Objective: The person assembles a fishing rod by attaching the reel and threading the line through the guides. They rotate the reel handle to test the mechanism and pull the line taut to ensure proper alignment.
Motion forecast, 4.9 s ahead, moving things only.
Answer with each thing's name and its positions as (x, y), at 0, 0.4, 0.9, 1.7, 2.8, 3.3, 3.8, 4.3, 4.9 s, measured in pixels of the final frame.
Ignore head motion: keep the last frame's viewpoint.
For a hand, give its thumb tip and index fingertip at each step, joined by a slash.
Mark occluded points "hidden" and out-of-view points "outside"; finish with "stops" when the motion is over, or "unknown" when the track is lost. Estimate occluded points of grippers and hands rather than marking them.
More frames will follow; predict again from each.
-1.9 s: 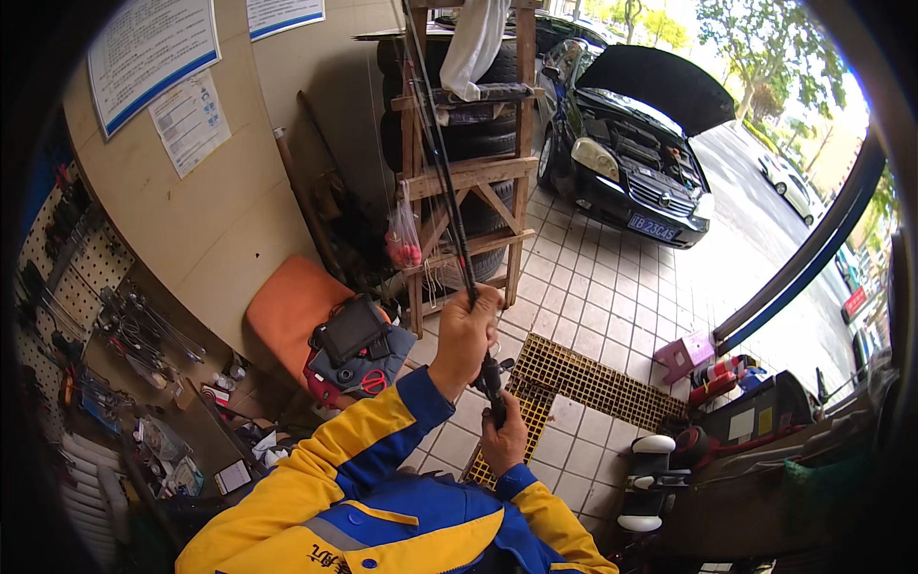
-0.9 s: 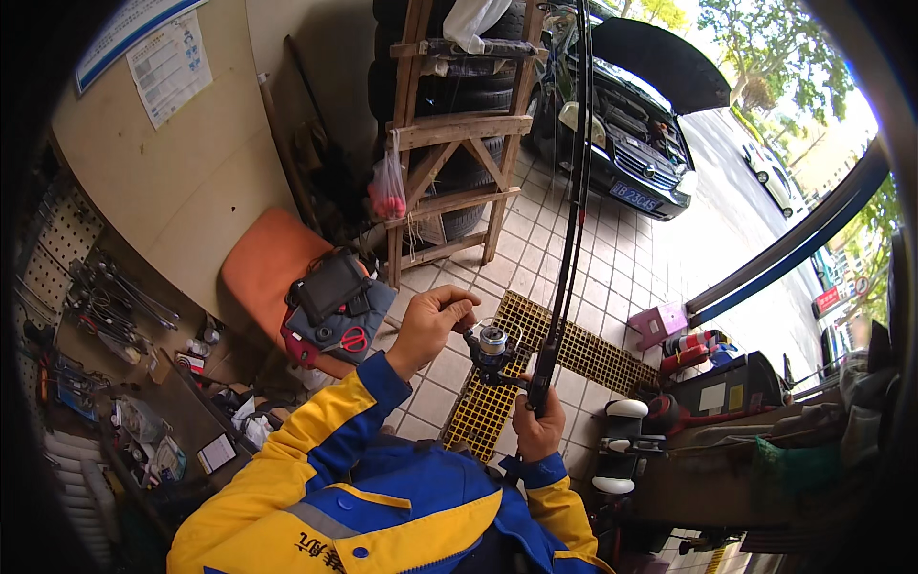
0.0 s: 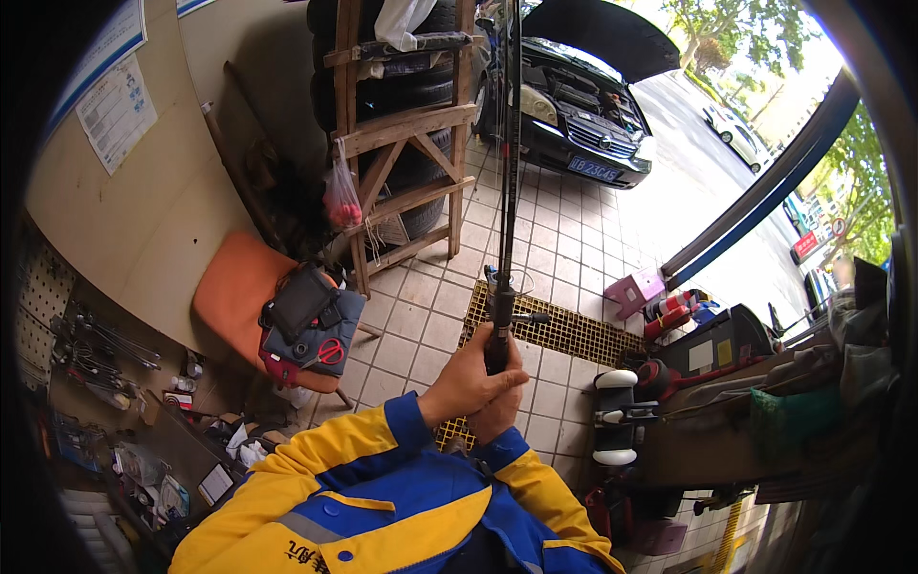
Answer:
black fishing rod with spinning reel: (505, 276) (479, 262) (454, 269) (468, 276) (430, 272) (434, 276) (508, 274) (532, 277) (521, 305)
left hand: (517, 372)/(505, 334) (481, 335)/(486, 327) (465, 338)/(470, 336) (470, 349)/(474, 346) (449, 343)/(457, 341) (454, 345)/(460, 341) (492, 356)/(491, 318) (454, 284)/(455, 279) (453, 322)/(468, 322)
right hand: (477, 367)/(506, 335) (505, 358)/(517, 336) (495, 341)/(510, 331) (510, 313)/(518, 310) (496, 352)/(477, 372) (495, 352)/(478, 371) (475, 349)/(497, 311) (522, 322)/(523, 313) (513, 350)/(510, 333)

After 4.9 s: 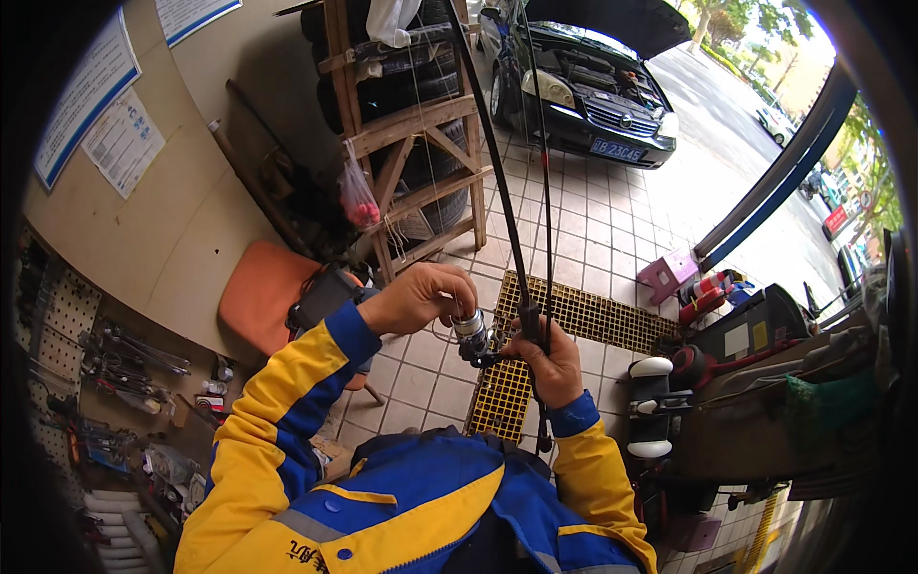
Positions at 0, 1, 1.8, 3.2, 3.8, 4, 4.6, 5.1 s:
black fishing rod with spinning reel: (525, 294) (481, 296) (482, 315) (498, 317) (502, 335) (502, 331) (504, 331) (513, 332)
left hand: (453, 314)/(467, 314) (441, 319)/(449, 311) (478, 323)/(470, 330) (486, 324)/(465, 330) (474, 340)/(474, 332) (470, 338)/(474, 327) (467, 339)/(476, 332) (469, 342)/(477, 338)
right hand: (519, 342)/(516, 324) (489, 348)/(495, 332) (497, 363)/(506, 344) (504, 368)/(515, 351) (507, 378)/(515, 360) (505, 376)/(513, 358) (508, 377)/(514, 364) (511, 379)/(516, 367)

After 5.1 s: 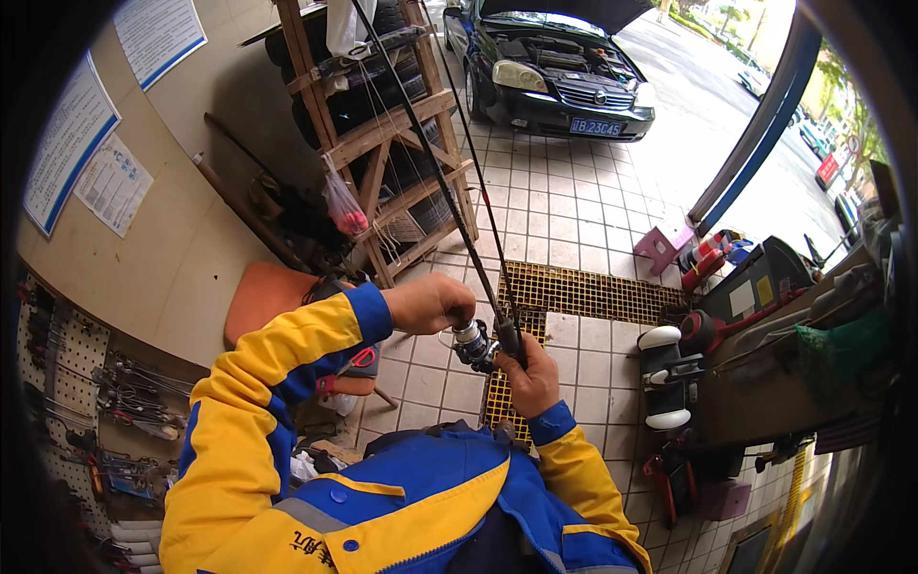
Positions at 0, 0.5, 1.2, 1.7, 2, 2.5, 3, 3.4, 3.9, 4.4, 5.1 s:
black fishing rod with spinning reel: (496, 309) (517, 270) (468, 249) (465, 252) (461, 248) (460, 259) (464, 264) (460, 261) (467, 252) (455, 249) (459, 243)
left hand: (456, 324)/(462, 318) (463, 319)/(466, 287) (463, 324)/(463, 310) (463, 325)/(462, 311) (458, 325)/(460, 309) (454, 329)/(455, 313) (456, 330)/(456, 316) (454, 327)/(456, 313) (456, 324)/(455, 314) (448, 321)/(446, 310) (450, 315)/(448, 304)
right hand: (500, 355)/(505, 343) (505, 315)/(519, 300) (486, 336)/(499, 337) (488, 325)/(484, 343) (489, 325)/(499, 311) (499, 292)/(509, 295) (500, 309)/(497, 313) (497, 324)/(492, 325) (484, 322)/(491, 324) (474, 315)/(468, 327) (482, 300)/(488, 296)

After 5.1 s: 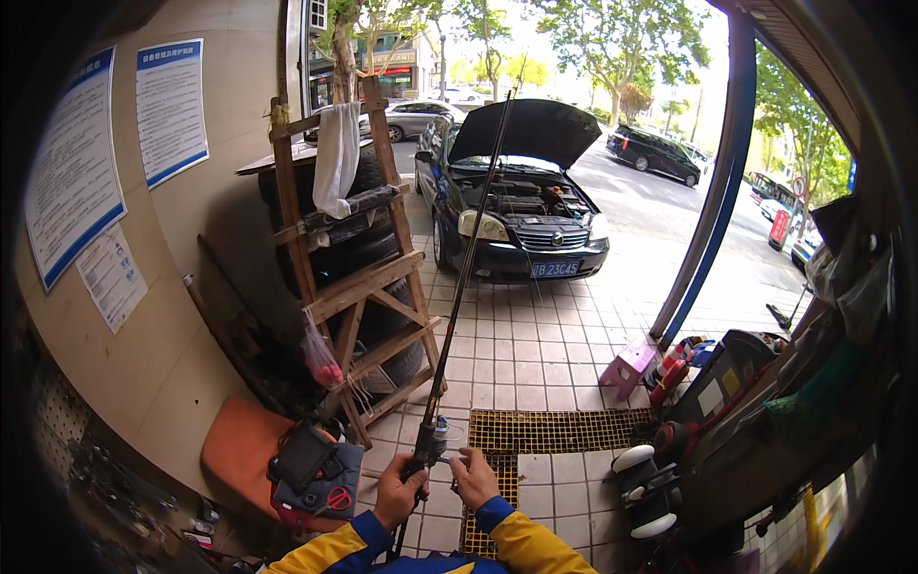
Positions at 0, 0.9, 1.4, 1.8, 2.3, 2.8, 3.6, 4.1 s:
black fishing rod with spinning reel: (430, 409) (525, 380) (575, 419) (589, 448) (593, 435) (594, 403) (530, 406) (472, 410)
left hand: (425, 472)/(423, 462) (454, 454)/(448, 437) (476, 350)/(424, 315) (514, 392)/(517, 392) (485, 401)/(493, 411) (506, 457)/(515, 443) (515, 491)/(508, 488) (482, 483)/(484, 490)
right hand: (453, 457)/(458, 453) (516, 405)/(514, 402) (560, 452)/(557, 447) (571, 474)/(569, 468) (577, 463)/(574, 457) (581, 422)/(576, 416) (507, 444)/(517, 418) (523, 483)/(517, 481)

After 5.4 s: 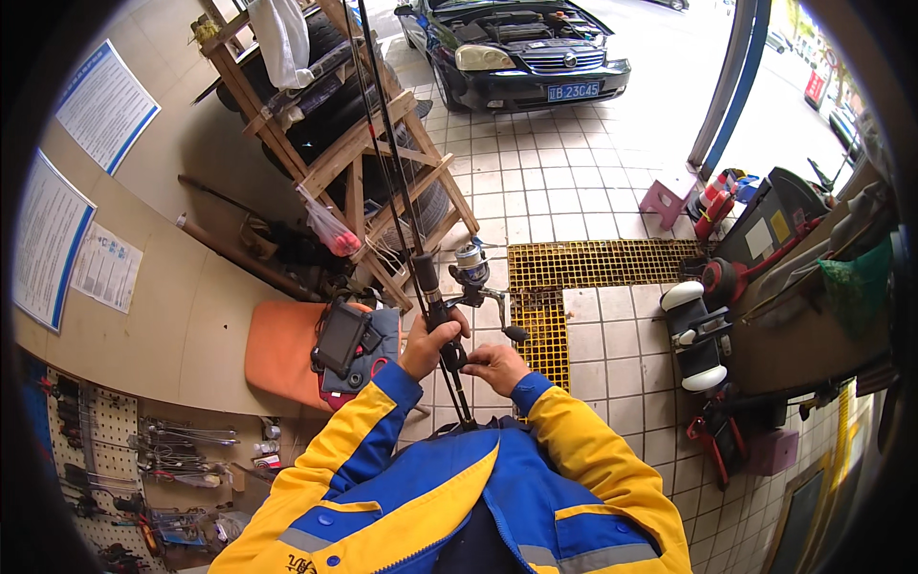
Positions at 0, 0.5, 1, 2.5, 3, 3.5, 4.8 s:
black fishing rod with spinning reel: (419, 244) (413, 217) (361, 128) (303, 137) (321, 151) (341, 185) (393, 213)
left hand: (454, 324)/(466, 331) (450, 303)/(453, 316) (415, 209)/(425, 222) (366, 191)/(379, 211) (379, 193)/(394, 212) (381, 204)/(399, 225) (432, 318)/(444, 308)
right hand: (465, 371)/(464, 369) (462, 364)/(452, 366) (477, 347)/(463, 343) (483, 370)/(476, 365) (496, 368)/(485, 362) (478, 384)/(484, 375) (591, 176)/(600, 160)

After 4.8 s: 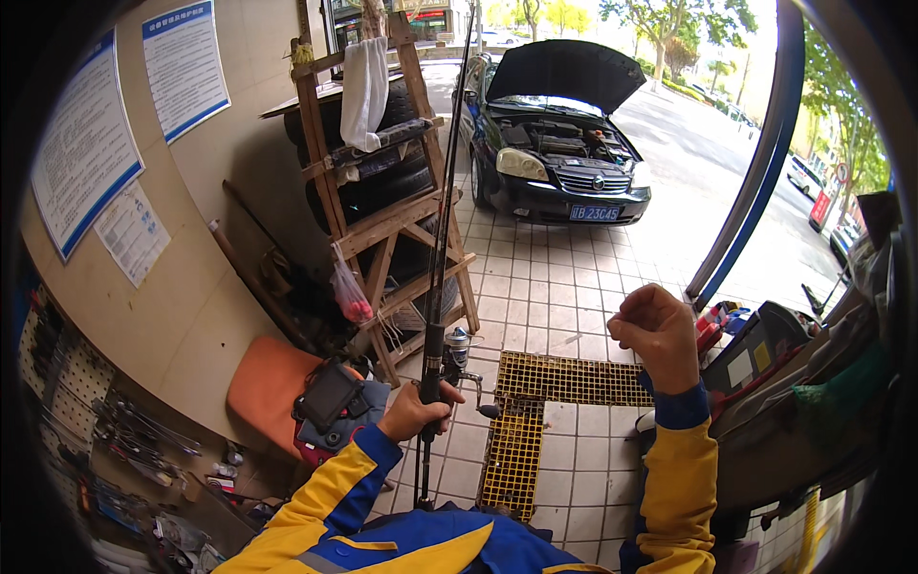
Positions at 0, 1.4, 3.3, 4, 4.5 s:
black fishing rod with spinning reel: (436, 309) (512, 339) (529, 358) (519, 353) (510, 343)
left hand: (448, 407)/(460, 401) (493, 425)/(489, 431) (517, 426)/(525, 431) (523, 359)/(518, 339) (512, 324)/(532, 323)
right hand: (613, 324)/(622, 312) (587, 202)/(601, 197) (545, 216)/(559, 210) (530, 234)/(543, 229) (526, 254)/(538, 249)

